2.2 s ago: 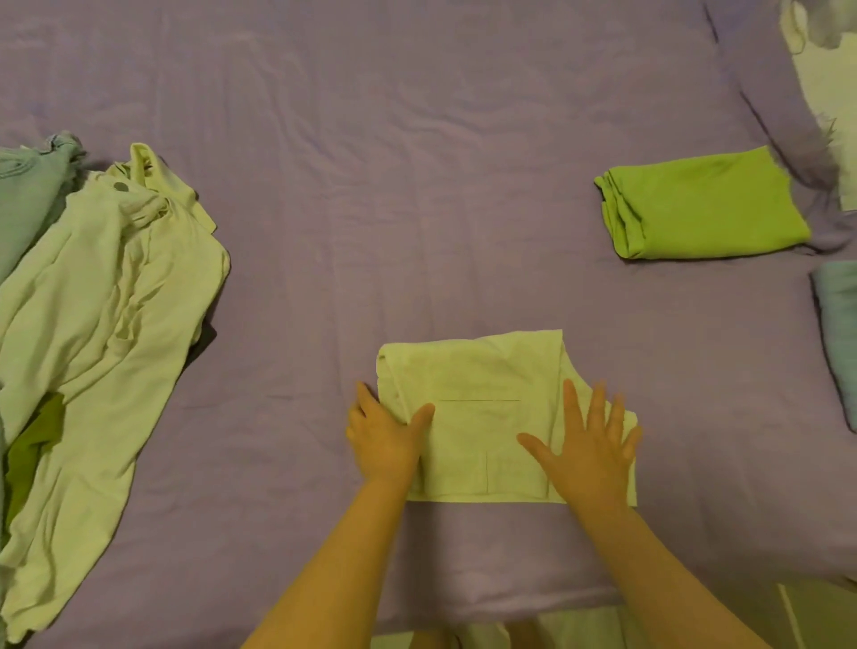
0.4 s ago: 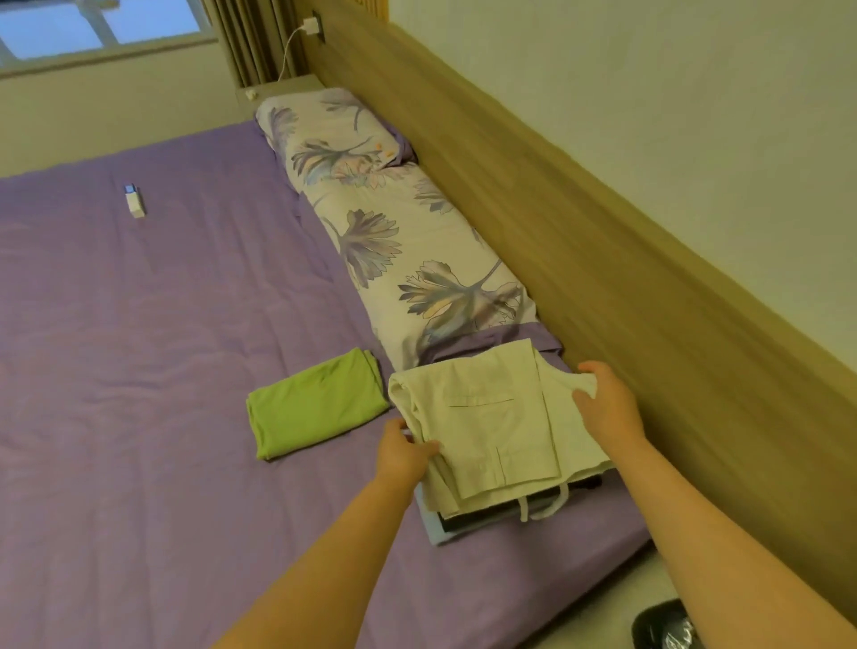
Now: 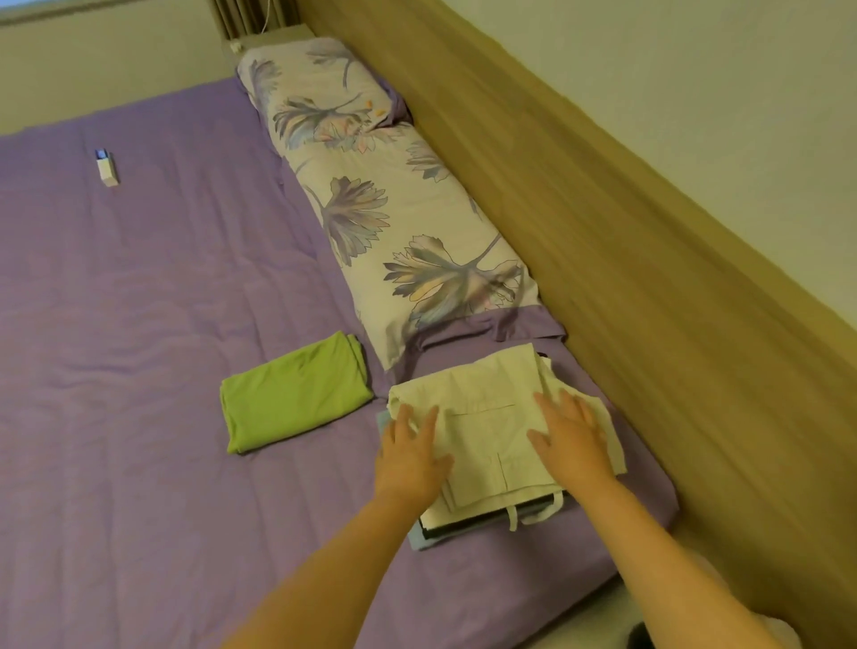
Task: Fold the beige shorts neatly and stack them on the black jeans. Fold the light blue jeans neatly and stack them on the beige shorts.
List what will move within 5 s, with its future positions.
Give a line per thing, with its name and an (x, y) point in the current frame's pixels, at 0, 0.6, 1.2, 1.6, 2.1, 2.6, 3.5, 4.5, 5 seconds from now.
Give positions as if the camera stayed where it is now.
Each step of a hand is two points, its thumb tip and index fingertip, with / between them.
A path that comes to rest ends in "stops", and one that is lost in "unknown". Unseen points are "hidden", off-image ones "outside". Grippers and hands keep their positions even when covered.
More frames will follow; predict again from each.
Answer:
left hand: (449, 450)/(428, 399) (432, 458)/(426, 424) (198, 571)/(194, 549) outside unknown
right hand: (530, 427)/(538, 388) (494, 444)/(502, 419) (245, 537)/(264, 500) outside unknown

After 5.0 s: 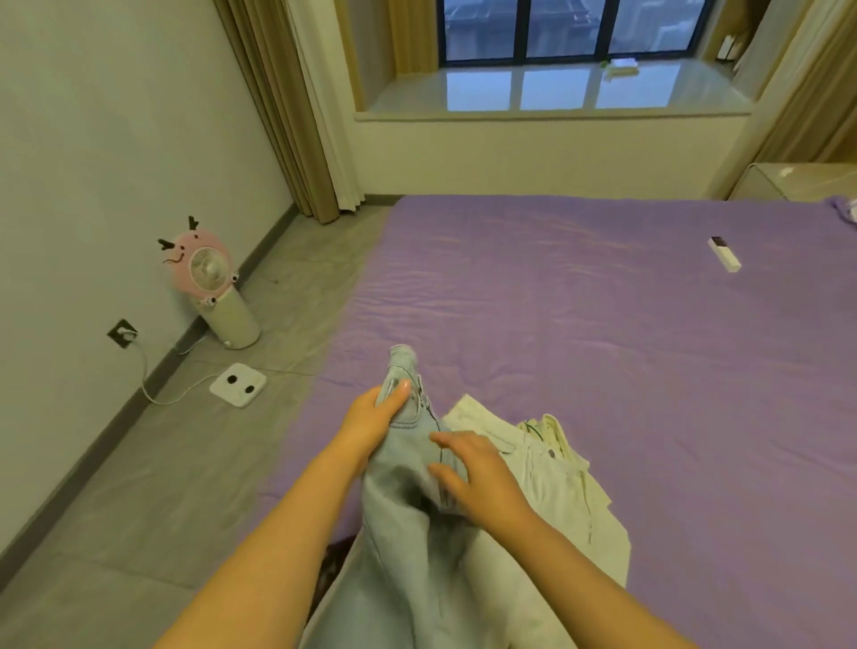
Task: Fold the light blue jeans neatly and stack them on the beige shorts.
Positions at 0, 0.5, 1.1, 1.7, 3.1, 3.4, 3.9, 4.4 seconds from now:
light blue jeans: (408, 535) outside hidden hidden hidden hidden hidden hidden
left hand: (411, 386)/(414, 395) (211, 503)/(230, 457) unknown
right hand: (429, 459)/(426, 427) (298, 490)/(305, 415) unknown

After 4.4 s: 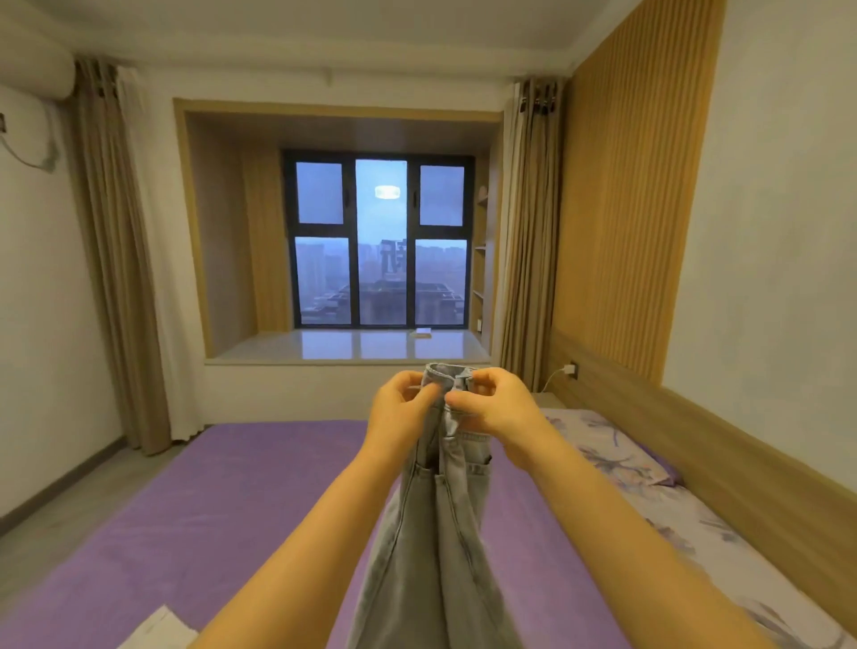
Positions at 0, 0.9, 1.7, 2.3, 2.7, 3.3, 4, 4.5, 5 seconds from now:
light blue jeans: (435, 535) (421, 497) (347, 543) (336, 594) (361, 575) outside outside outside outside
left hand: (440, 382)/(441, 384) (390, 318)/(406, 315) (370, 333)/(380, 343) (330, 368)/(279, 411) (267, 353)/(217, 407) (257, 476)/(216, 534) outside outside outside
right hand: (443, 396)/(454, 382) (454, 379)/(478, 343) (315, 426)/(335, 422) (387, 567)/(384, 555) (418, 495)/(401, 488) (436, 552)/(429, 563) outside outside outside

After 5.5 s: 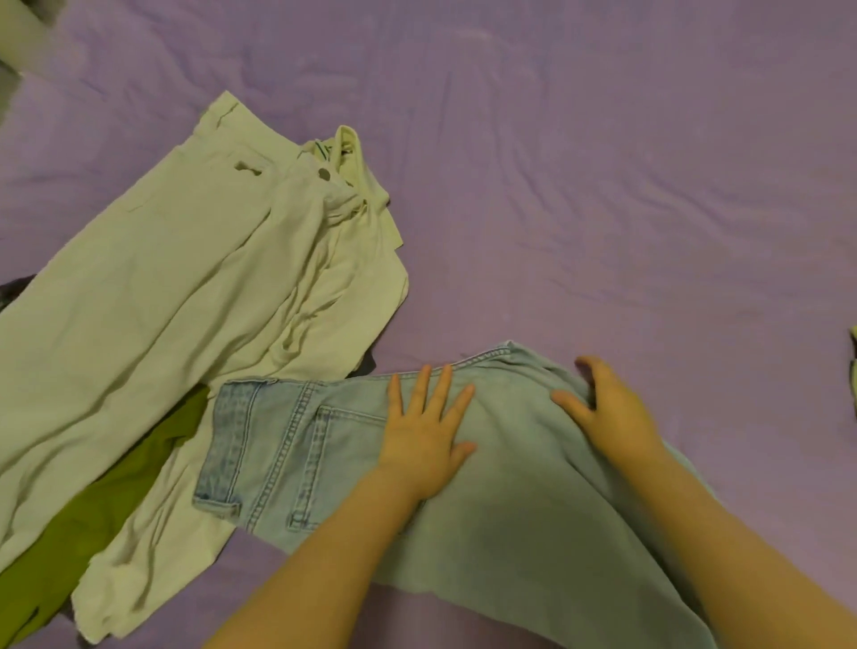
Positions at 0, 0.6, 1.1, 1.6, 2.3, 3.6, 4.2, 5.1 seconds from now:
light blue jeans: (516, 502) (516, 502) (641, 543) (739, 565) (772, 581) (827, 599) (666, 530) (590, 516)
left hand: (477, 436)/(468, 378) (726, 528)/(719, 504) (785, 434)/(765, 424) outside outside outside outside/(837, 546) (714, 545)/(677, 473)
right hand: (552, 392)/(576, 360) (739, 557)/(737, 560) outside outside outside outside outside (747, 546)/(749, 485)

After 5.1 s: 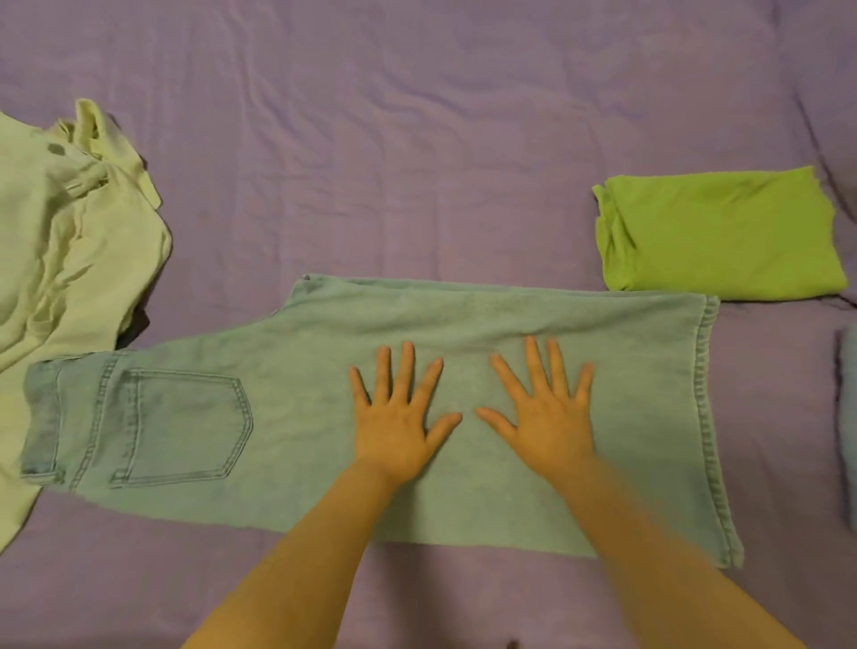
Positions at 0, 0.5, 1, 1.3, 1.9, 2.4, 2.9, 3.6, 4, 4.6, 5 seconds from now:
light blue jeans: (368, 415) (368, 415) (337, 387) (311, 391) (311, 391) (244, 402) (278, 431) (470, 420) (444, 413) (503, 435) (597, 410)
left hand: (456, 412)/(433, 357) (312, 287)/(303, 265) (308, 262)/(311, 265) (320, 270)/(298, 252) (129, 386)/(70, 361) (36, 385)/(72, 390) (7, 325)/(135, 314) (323, 414)/(284, 357) (299, 387)/(249, 354) (317, 322)/(398, 329) (660, 429)/(641, 383)
right hand: (482, 405)/(500, 353) (376, 309)/(386, 273) (389, 279)/(393, 273) (344, 322)/(361, 291) (222, 369)/(243, 318) (161, 410)/(188, 350) (86, 358)/(147, 332) (392, 414)/(416, 350) (354, 414)/(376, 357) (393, 387)/(418, 317) (682, 408)/(718, 340)

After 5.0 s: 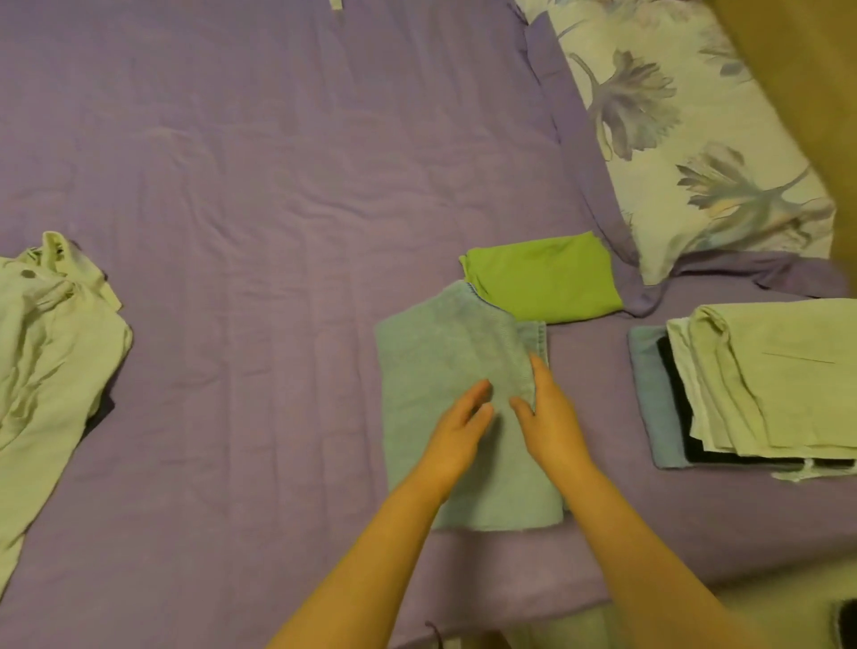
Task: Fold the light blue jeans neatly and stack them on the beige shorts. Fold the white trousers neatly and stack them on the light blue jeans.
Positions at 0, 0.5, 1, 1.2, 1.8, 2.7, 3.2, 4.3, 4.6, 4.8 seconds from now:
light blue jeans: (465, 408) (485, 419) (486, 428) (483, 441) (581, 400) outside (812, 381) (812, 381) (812, 381) hidden
left hand: (489, 409)/(485, 384) (442, 413)/(410, 387) (430, 421)/(417, 425) (431, 433)/(417, 433) (517, 404)/(504, 375) outside (813, 404)/(822, 347) (585, 485)/(548, 452) outside outside
right hand: (512, 397)/(527, 351) (542, 411)/(566, 384) (532, 399)/(539, 402) (532, 408)/(543, 406) (699, 383)/(685, 367) outside (856, 417)/outside (624, 448)/(617, 412) outside/(394, 574) outside

